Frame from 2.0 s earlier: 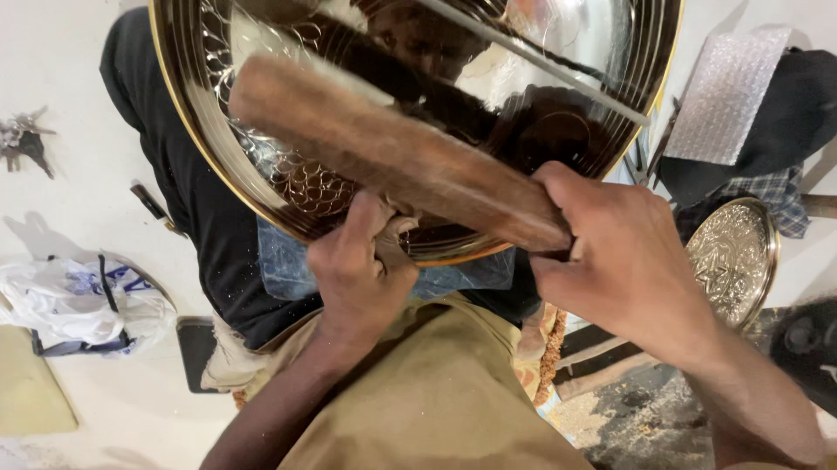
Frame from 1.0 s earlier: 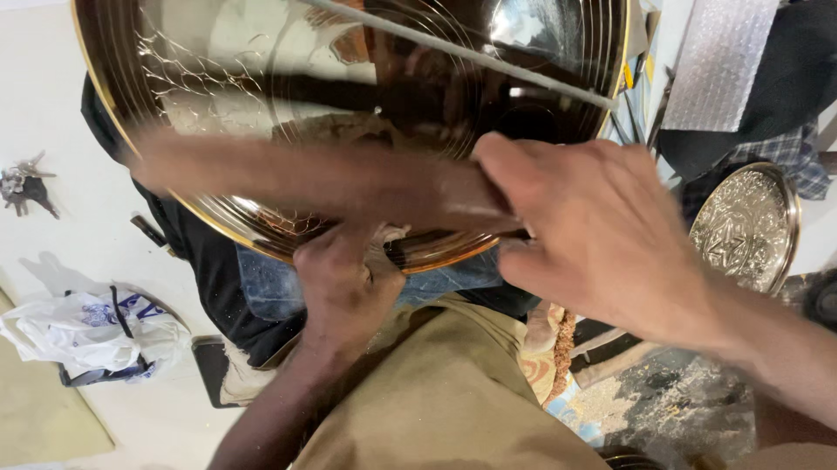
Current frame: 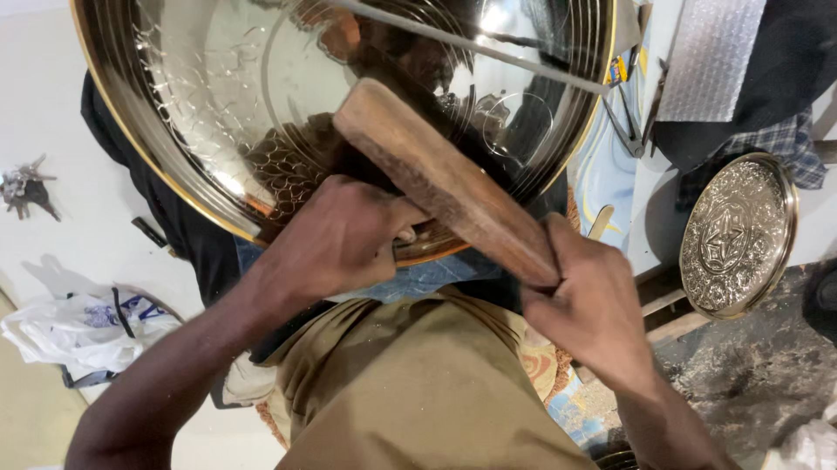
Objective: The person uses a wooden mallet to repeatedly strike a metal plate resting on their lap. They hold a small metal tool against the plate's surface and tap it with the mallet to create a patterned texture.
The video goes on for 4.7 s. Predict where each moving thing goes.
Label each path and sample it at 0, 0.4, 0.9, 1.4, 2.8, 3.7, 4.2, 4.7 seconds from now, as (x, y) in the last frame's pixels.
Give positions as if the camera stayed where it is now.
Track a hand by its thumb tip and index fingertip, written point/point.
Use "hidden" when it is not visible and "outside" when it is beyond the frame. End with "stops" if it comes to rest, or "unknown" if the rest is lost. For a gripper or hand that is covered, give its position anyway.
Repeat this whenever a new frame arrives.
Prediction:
wooden mallet: (451, 185) (514, 177) (539, 217) (507, 256) (360, 147) (338, 141) (421, 171) (453, 171)
small metal chisel: (416, 231) (418, 204) (462, 221) hidden (389, 209) (398, 210) (413, 217) (428, 225)
left hand: (387, 238)/(435, 210) (372, 202)/(417, 193) (422, 215)/(461, 207) (430, 217)/(478, 220) (371, 215)/(368, 190) (381, 234)/(386, 192) (392, 234)/(417, 202) (370, 220)/(414, 182)
right hand: (521, 290)/(528, 262) (503, 279)/(521, 253) (493, 294)/(519, 281) (513, 302)/(531, 286) (542, 218)/(527, 173) (541, 220)/(550, 168) (553, 247)/(554, 197) (537, 277)/(536, 233)

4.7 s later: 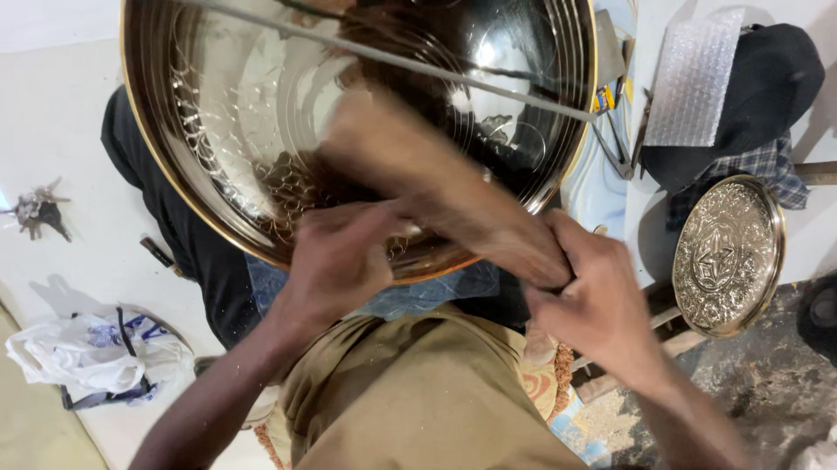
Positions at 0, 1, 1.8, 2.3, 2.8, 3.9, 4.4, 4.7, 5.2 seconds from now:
wooden mallet: (451, 193) (575, 314) (476, 190) (383, 198) (303, 158) (503, 223) (525, 169) (457, 154) (373, 186)
small metal chisel: (428, 244) (459, 261) (431, 219) (408, 223) (387, 226) (437, 215) (431, 209) (425, 210) (407, 211)
left hand: (373, 240)/(415, 203) (414, 222)/(469, 243) (383, 243)/(423, 209) (384, 252)/(379, 208) (371, 241)/(369, 212) (395, 198)/(445, 196) (373, 220)/(425, 189) (371, 239)/(412, 191) (374, 243)/(368, 189)
right hand: (533, 295)/(532, 252) (511, 306)/(527, 307) (548, 284)/(553, 236) (582, 235)/(567, 205) (529, 226)/(541, 182) (503, 312)/(520, 287) (507, 270)/(534, 253) (524, 269)/(533, 227) (547, 235)/(542, 192)

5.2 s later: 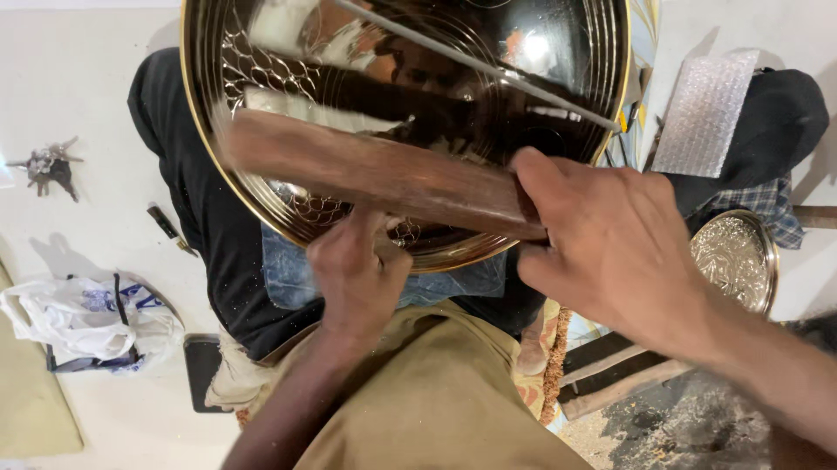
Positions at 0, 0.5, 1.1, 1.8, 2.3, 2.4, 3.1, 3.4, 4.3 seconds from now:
wooden mallet: (390, 178) (362, 136) (323, 160) (344, 113) (530, 157) (460, 156) (375, 207) (388, 194) (562, 288)
small metal chisel: (418, 207) (399, 207) (408, 209) (419, 212) (396, 205) (405, 220) (416, 240) (420, 247) (472, 270)
left hand: (381, 236)/(382, 181) (382, 226)/(383, 181) (392, 234)/(399, 195) (391, 239)/(410, 210) (407, 229)/(400, 192) (393, 241)/(404, 201) (391, 238)/(396, 233) (396, 257)/(420, 226) (467, 270)/(489, 268)
right hand: (554, 244)/(554, 200) (525, 236)/(520, 188) (519, 217)/(518, 185) (518, 237)/(538, 190) (478, 280)/(499, 249) (491, 287)/(513, 254) (537, 247)/(522, 198) (559, 279)/(557, 237) (500, 355)/(522, 344)

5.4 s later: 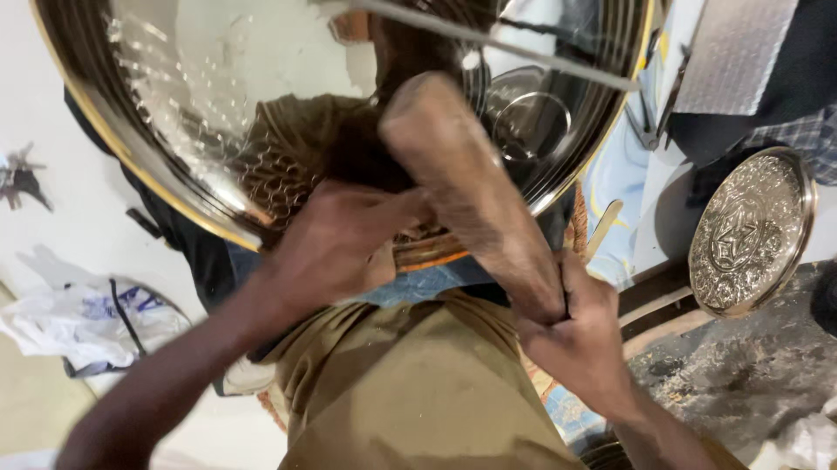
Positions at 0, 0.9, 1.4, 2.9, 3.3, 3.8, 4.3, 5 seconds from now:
wooden mallet: (477, 198) (326, 103) (653, 119) (537, 251) (566, 236) (546, 170) (463, 164) (724, 101)
small metal chisel: hidden (408, 215) (447, 220) (473, 240) (467, 222) (458, 210) (427, 208) (459, 228)
left hand: (415, 223)/(447, 189) (381, 232)/(396, 207) (397, 241)/(448, 202) (423, 218)/(479, 228) (452, 226)/(463, 210) (444, 231)/(460, 191) (417, 229)/(436, 199) (454, 244)/(460, 203)
right hand: (522, 310)/(535, 276) (513, 235)/(533, 183) (546, 241)/(569, 245) (513, 295)/(535, 289) (533, 281)/(556, 259) (549, 260)/(561, 227) (548, 267)/(558, 217) (539, 237)/(564, 219)

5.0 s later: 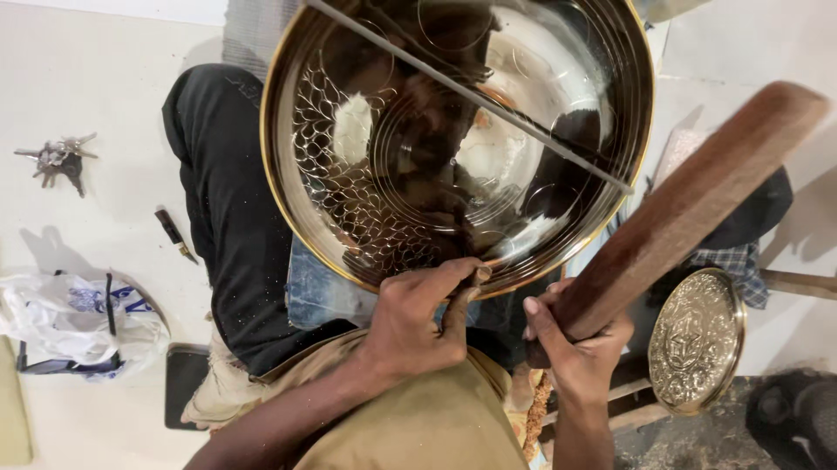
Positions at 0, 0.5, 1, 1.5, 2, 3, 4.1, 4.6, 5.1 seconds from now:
wooden mallet: (680, 219) (570, 180) (430, 187) (376, 160) (460, 219) (543, 303) (486, 210) (538, 171) (484, 163)
small metal chisel: (471, 279) (443, 225) (441, 246) (432, 257) (447, 261) (483, 275) (450, 239) (461, 235) (434, 223)
left hand: (462, 293)/(476, 258) (433, 244)/(451, 212) (416, 265)/(439, 226) (413, 270)/(429, 226) (425, 266)/(458, 247) (443, 253)/(489, 267) (426, 258)/(462, 223) (427, 256)/(463, 222) (419, 240)/(437, 216)
right hand: (531, 303)/(553, 292) (523, 297)/(546, 283) (541, 297)/(539, 243) (545, 287)/(561, 245) (571, 319)/(574, 282) (486, 349)/(507, 342) (545, 303)/(550, 264) (536, 260)/(560, 249) (515, 267)/(531, 230)

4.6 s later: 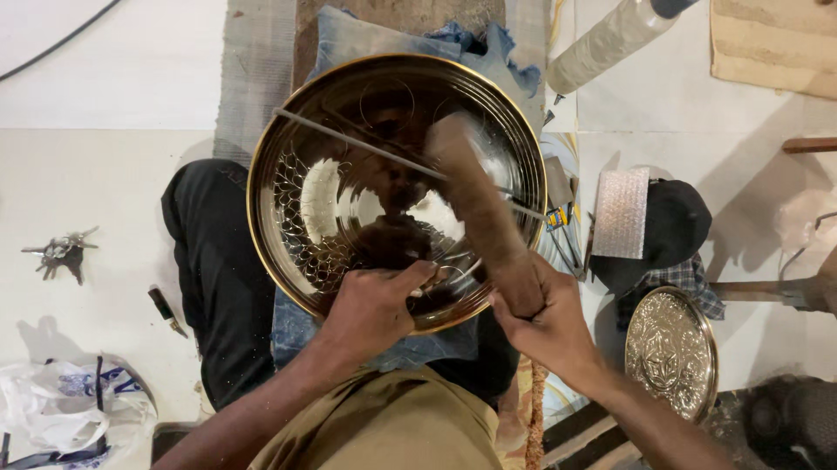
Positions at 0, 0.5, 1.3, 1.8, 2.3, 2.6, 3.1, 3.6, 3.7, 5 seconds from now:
wooden mallet: (487, 215) (440, 213) (378, 254) (398, 236) (514, 249) (505, 301) (501, 331) (500, 241) (516, 216) (354, 193)
small metal chisel: (430, 278) (403, 268) (410, 279) (414, 285) (446, 285) (454, 296) (455, 303) (430, 275) (424, 271) (392, 271)
left hand: (402, 302)/(430, 266) (392, 285)/(405, 261) (390, 300)/(397, 278) (398, 297)/(416, 273) (412, 286)/(454, 274) (407, 285)/(449, 281) (405, 283)/(455, 291) (393, 289)/(427, 264) (391, 290)/(423, 262) (384, 289)/(393, 255)
right hand: (498, 291)/(517, 279) (480, 300)/(488, 265) (513, 310)/(502, 264) (511, 310)/(507, 264) (491, 343)/(502, 326) (467, 377)/(485, 364) (480, 374)/(497, 353) (518, 334)/(523, 306) (521, 334)/(526, 301) (485, 288)/(484, 256)

